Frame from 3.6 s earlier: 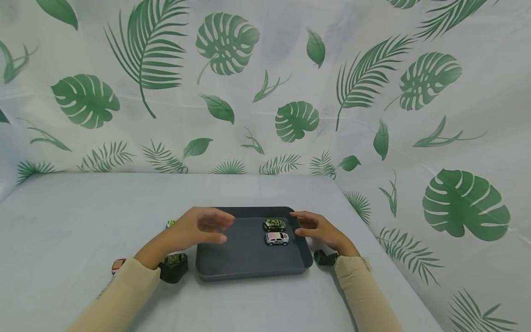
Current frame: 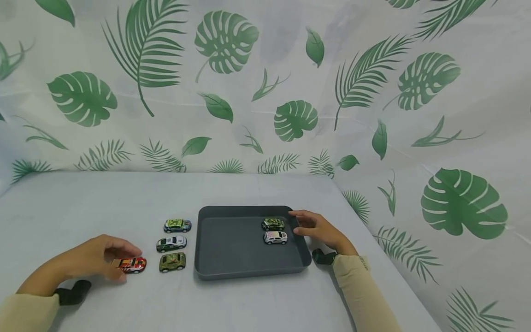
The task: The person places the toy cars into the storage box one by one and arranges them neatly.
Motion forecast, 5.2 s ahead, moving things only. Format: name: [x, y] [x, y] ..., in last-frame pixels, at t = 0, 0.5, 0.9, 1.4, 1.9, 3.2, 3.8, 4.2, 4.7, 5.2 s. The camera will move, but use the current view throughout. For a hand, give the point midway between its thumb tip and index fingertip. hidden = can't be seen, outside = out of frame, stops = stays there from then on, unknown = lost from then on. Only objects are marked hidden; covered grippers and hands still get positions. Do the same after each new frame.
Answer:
red and orange toy car: [129, 265] [128, 265] [130, 264] [136, 260] [144, 254] [165, 248] [181, 247] [192, 249] [207, 249] [218, 250]
left hand: [143, 263] [140, 265] [141, 264] [147, 260] [159, 254] [184, 249] [199, 248] [209, 249] [223, 249] [234, 250]

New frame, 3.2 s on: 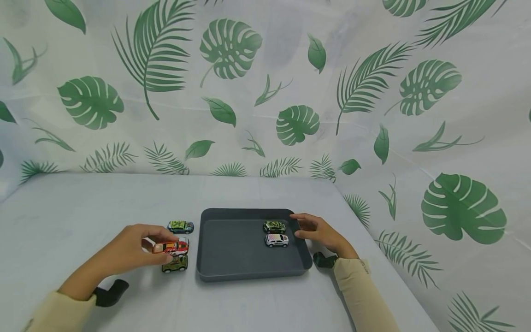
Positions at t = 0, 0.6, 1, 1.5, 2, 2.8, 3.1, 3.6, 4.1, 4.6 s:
red and orange toy car: [170, 247] [185, 247] [196, 248] [211, 249] [221, 250] [239, 250] [245, 250] [256, 251] [264, 253] [272, 250]
left hand: [187, 250] [201, 249] [212, 250] [225, 250] [235, 252] [253, 252] [259, 252] [270, 252] [278, 254] [284, 251]

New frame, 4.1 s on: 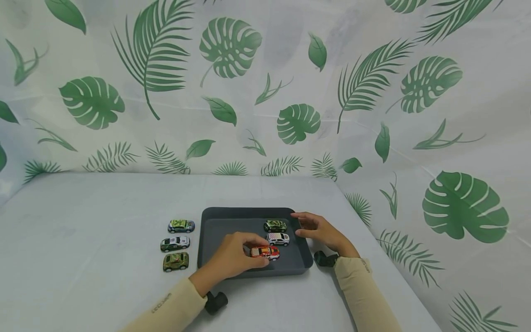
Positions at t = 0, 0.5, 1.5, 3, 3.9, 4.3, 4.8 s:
red and orange toy car: [265, 252] [273, 249] [284, 247] [282, 256] stops
left hand: [279, 253] [285, 250] [297, 248] [293, 257] [288, 256] [281, 254] [266, 245]

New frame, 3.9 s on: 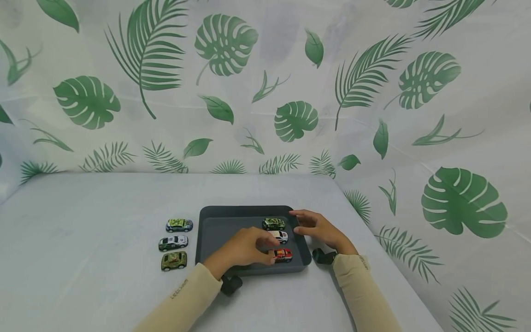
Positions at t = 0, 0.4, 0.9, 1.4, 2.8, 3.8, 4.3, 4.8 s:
left hand: [286, 254] [279, 252] [264, 243] [247, 225] [200, 201] [183, 212] [184, 220] [185, 223]

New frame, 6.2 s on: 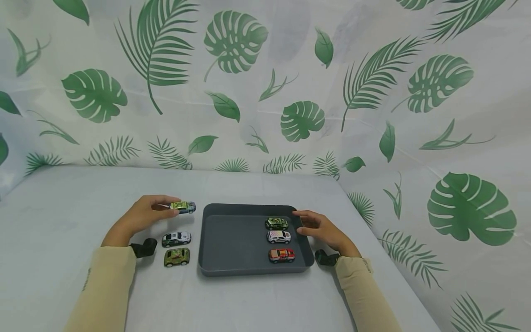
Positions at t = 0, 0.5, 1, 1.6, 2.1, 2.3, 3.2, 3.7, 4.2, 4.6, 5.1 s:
lime green and blue toy car: [183, 207] [191, 203] [200, 205] [210, 208] [218, 208] [221, 206] [233, 202] [239, 203] [242, 203] [244, 208] [247, 215]
left hand: [190, 207] [198, 204] [208, 205] [218, 207] [224, 207] [227, 206] [238, 201] [245, 202] [248, 203] [250, 208] [254, 215]

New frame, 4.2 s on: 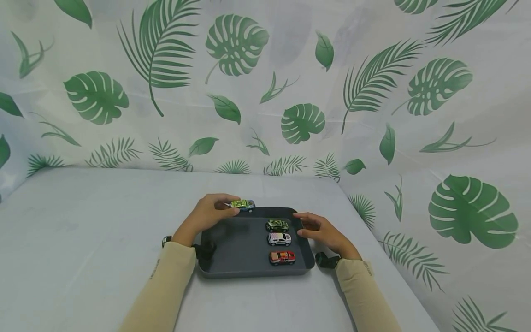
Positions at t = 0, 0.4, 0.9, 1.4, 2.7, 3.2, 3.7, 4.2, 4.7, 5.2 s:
lime green and blue toy car: [242, 205] [244, 209] [248, 217] [249, 220] [248, 225] stops
left hand: [248, 205] [251, 209] [254, 217] [255, 219] [253, 223] [251, 219] [246, 219] [236, 221] [226, 223] [214, 224]

